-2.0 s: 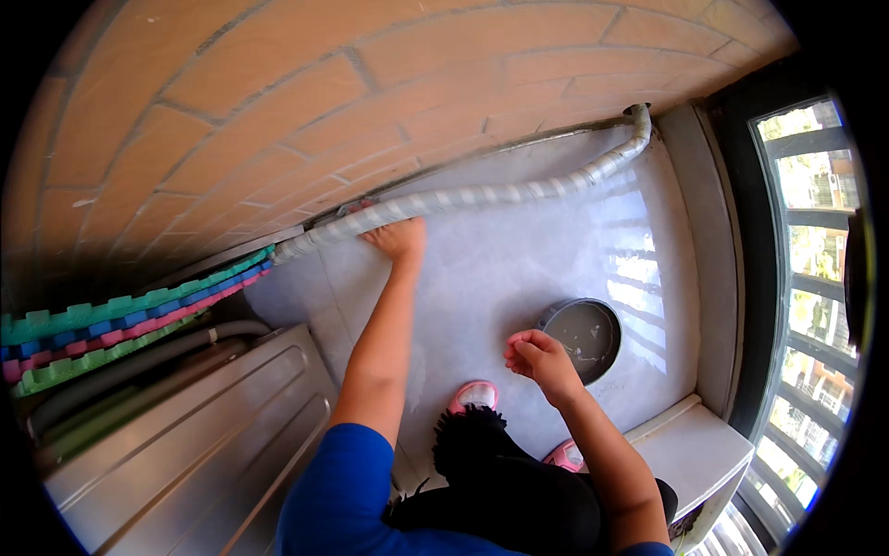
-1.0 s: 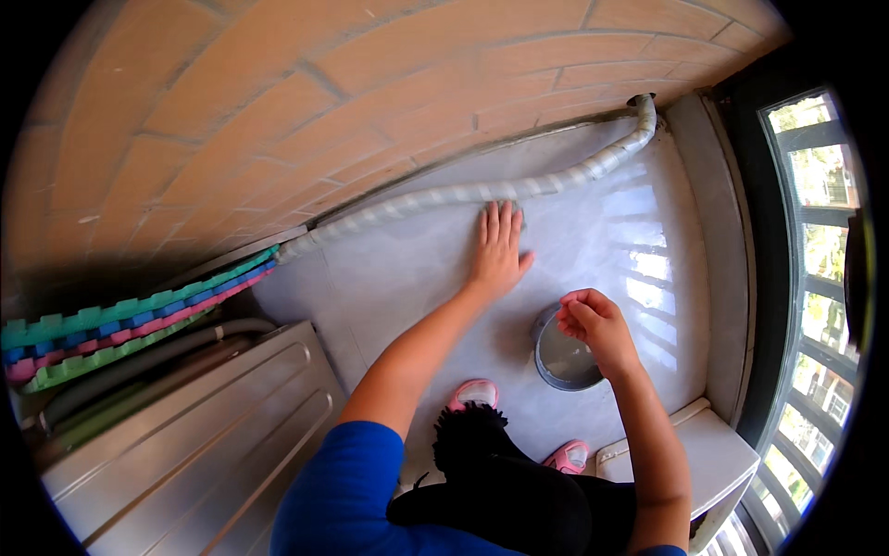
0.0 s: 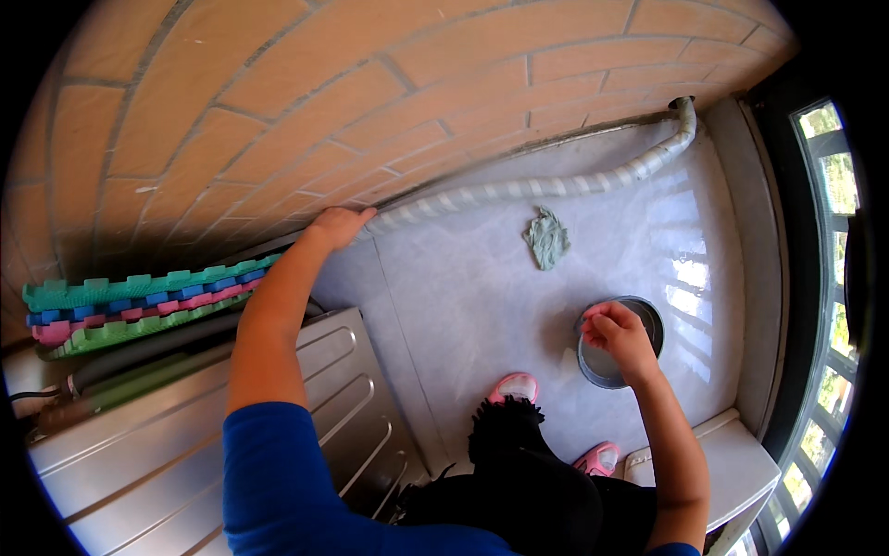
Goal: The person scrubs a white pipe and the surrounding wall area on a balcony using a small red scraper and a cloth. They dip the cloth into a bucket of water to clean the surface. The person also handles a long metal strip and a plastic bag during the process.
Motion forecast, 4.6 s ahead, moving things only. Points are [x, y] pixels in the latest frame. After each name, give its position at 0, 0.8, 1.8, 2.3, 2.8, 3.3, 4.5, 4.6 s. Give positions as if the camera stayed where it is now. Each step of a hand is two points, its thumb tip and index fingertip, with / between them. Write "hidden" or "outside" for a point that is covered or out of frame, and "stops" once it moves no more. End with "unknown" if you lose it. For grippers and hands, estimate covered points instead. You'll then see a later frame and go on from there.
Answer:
long metal strip: [271, 245] [269, 236] [262, 230] [261, 227] [298, 279] [317, 285] [531, 350] [535, 348]
left hand: [353, 226]/[369, 215] [349, 224]/[367, 209] [309, 203]/[315, 201] [334, 195]/[331, 200] [530, 282]/[514, 264] [576, 327]/[567, 308] [279, 253]/[283, 231] [275, 253]/[279, 234]
right hand: [596, 317]/[588, 315] [592, 318]/[584, 317] [582, 314]/[572, 315] [579, 316]/[570, 316] [581, 298]/[582, 279] [518, 326]/[506, 294] [697, 437]/[696, 421] [698, 440]/[697, 423]

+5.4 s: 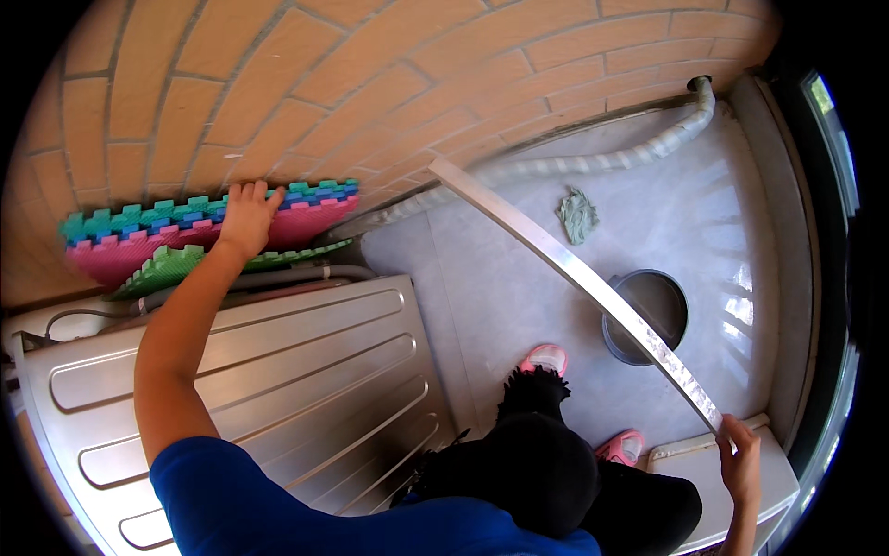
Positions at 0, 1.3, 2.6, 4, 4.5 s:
long metal strip: [590, 282] [616, 277] [558, 289] hidden hidden
stack of colorful foam puzzle mats: [206, 225] [234, 236] [196, 235] stops
left hand: [265, 220]/[278, 193] [335, 234]/[345, 222] [556, 344]/[557, 287] unknown
right hand: [724, 440]/[726, 420] [727, 443]/[733, 423] [756, 404]/[756, 385] unknown

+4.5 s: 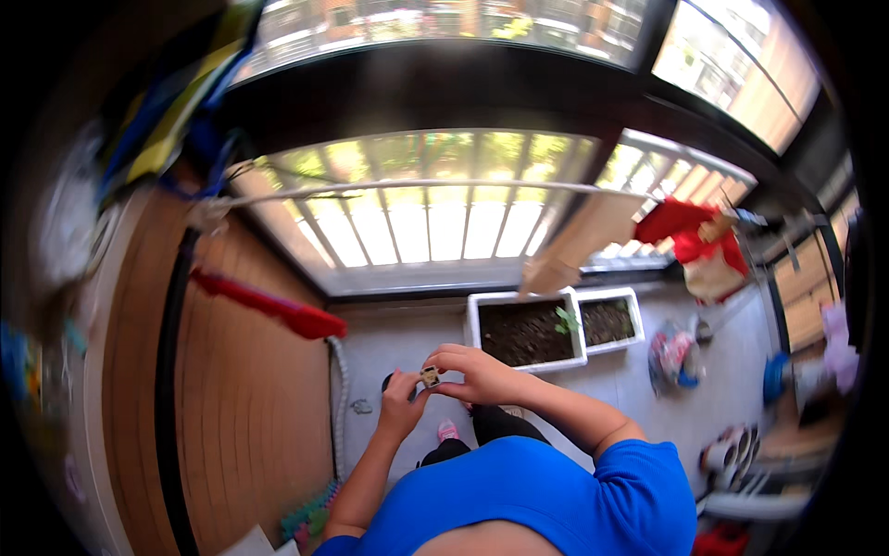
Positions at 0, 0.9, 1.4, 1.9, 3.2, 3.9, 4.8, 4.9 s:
long metal strip: [424, 381] [748, 440] [767, 447] [766, 482] [817, 442] hidden hidden hidden
white plastic bag with green logo: hidden [811, 383] [811, 383] [811, 383] [811, 383] [811, 383] [838, 380] [838, 379]
left hand: [432, 391]/[425, 371] [586, 388]/[588, 375] [665, 364]/[663, 358] [740, 370]/[742, 370] unknown
right hand: [439, 391]/[430, 373] [748, 448]/[757, 443] [768, 457]/[773, 455] [766, 487]/[768, 489] [815, 446]/[817, 448] unknown

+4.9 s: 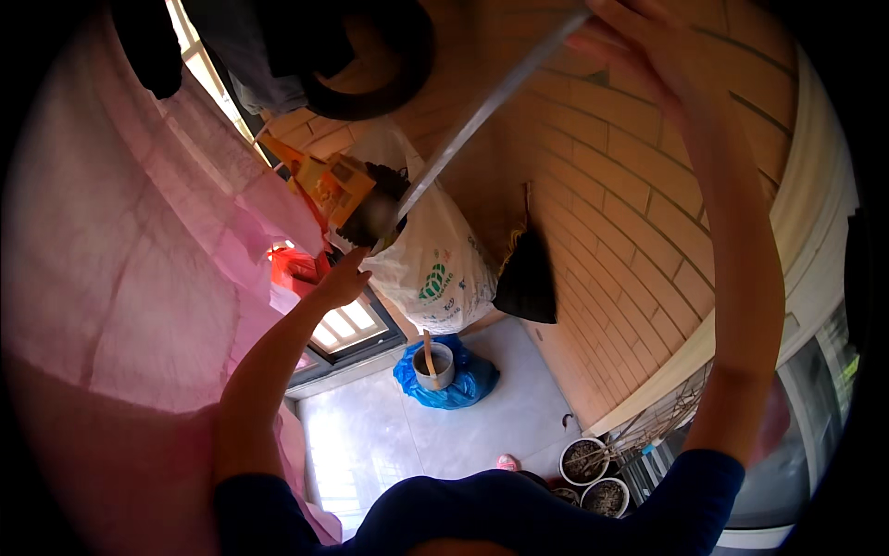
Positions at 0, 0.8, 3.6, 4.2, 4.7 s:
long metal strip: [476, 121] [371, 102] [377, 142] [363, 155] [355, 155]
pink sheet: [132, 278] [151, 287] stops
white plastic bag with green logo: [431, 264] [422, 252] [416, 241] [406, 243] [400, 244]
left hand: [369, 274]/[367, 249] [380, 251]/[380, 251] [371, 229]/[371, 229] [354, 211]/[354, 212] [347, 217]/[345, 218]
right hand: outside outside [306, 76]/[307, 72] [312, 94]/[315, 87] [328, 131]/[338, 114]

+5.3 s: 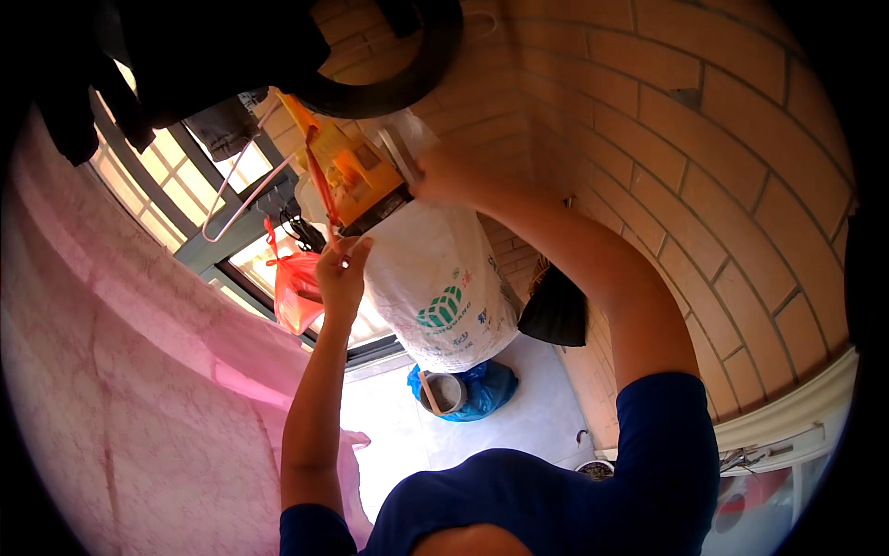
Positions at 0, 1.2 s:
left hand: [365, 243]/[363, 244] [377, 268]/[370, 269]
right hand: [414, 197]/[425, 183] [434, 250]/[425, 215]

